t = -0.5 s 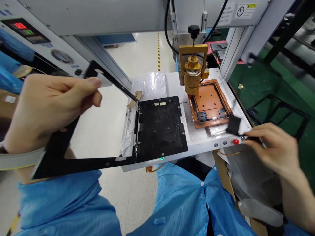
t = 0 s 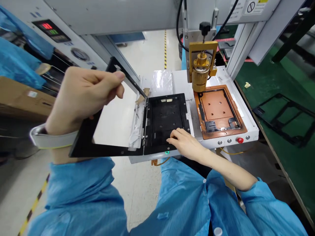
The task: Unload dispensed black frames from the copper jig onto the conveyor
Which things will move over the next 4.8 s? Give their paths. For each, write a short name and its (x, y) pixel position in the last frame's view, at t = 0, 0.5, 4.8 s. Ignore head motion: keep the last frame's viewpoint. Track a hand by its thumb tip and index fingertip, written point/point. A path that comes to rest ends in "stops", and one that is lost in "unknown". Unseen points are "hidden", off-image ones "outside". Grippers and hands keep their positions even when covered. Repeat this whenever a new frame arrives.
black jig lid: (130, 117) (153, 116) (158, 128)
right hand: (171, 143)/(169, 144) (196, 163)/(187, 155) (257, 134)/(260, 140)

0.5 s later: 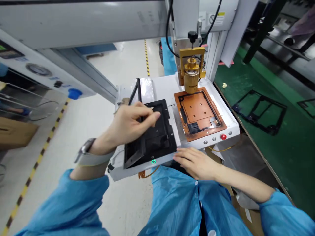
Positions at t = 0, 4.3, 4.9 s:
black jig lid: (135, 125) (143, 136) (143, 136)
right hand: (182, 166)/(173, 159) (239, 128)/(243, 133) (239, 128)/(243, 133)

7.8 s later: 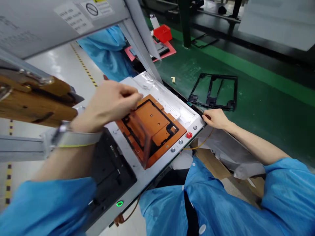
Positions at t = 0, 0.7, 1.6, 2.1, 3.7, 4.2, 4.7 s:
copper jig lid: (132, 125) (120, 125) (114, 134) (121, 131) hidden hidden (103, 131)
black plastic frame: (150, 128) (140, 130) (164, 106) (161, 114) (268, 91) (283, 74) (283, 74)
left hand: (141, 96)/(133, 106) (118, 92)/(92, 107) (103, 87)/(104, 111) (115, 88)/(118, 107) unknown
right hand: (203, 116)/(207, 119) (163, 144)/(168, 143) (197, 137)/(192, 136) (194, 139)/(189, 137) (266, 97)/(264, 95) (219, 101)/(217, 100) (202, 102)/(198, 101)

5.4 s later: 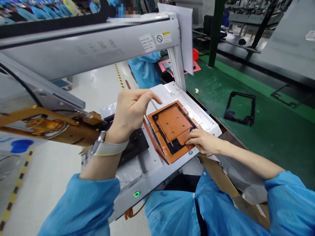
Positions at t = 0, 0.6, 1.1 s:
copper jig lid: (149, 130) (173, 125) (173, 132)
left hand: (152, 92)/(159, 106) (192, 106)/(189, 113) (201, 189)/(196, 195)
right hand: (194, 142)/(184, 146) (209, 124)/(204, 122) (207, 128)/(201, 122)

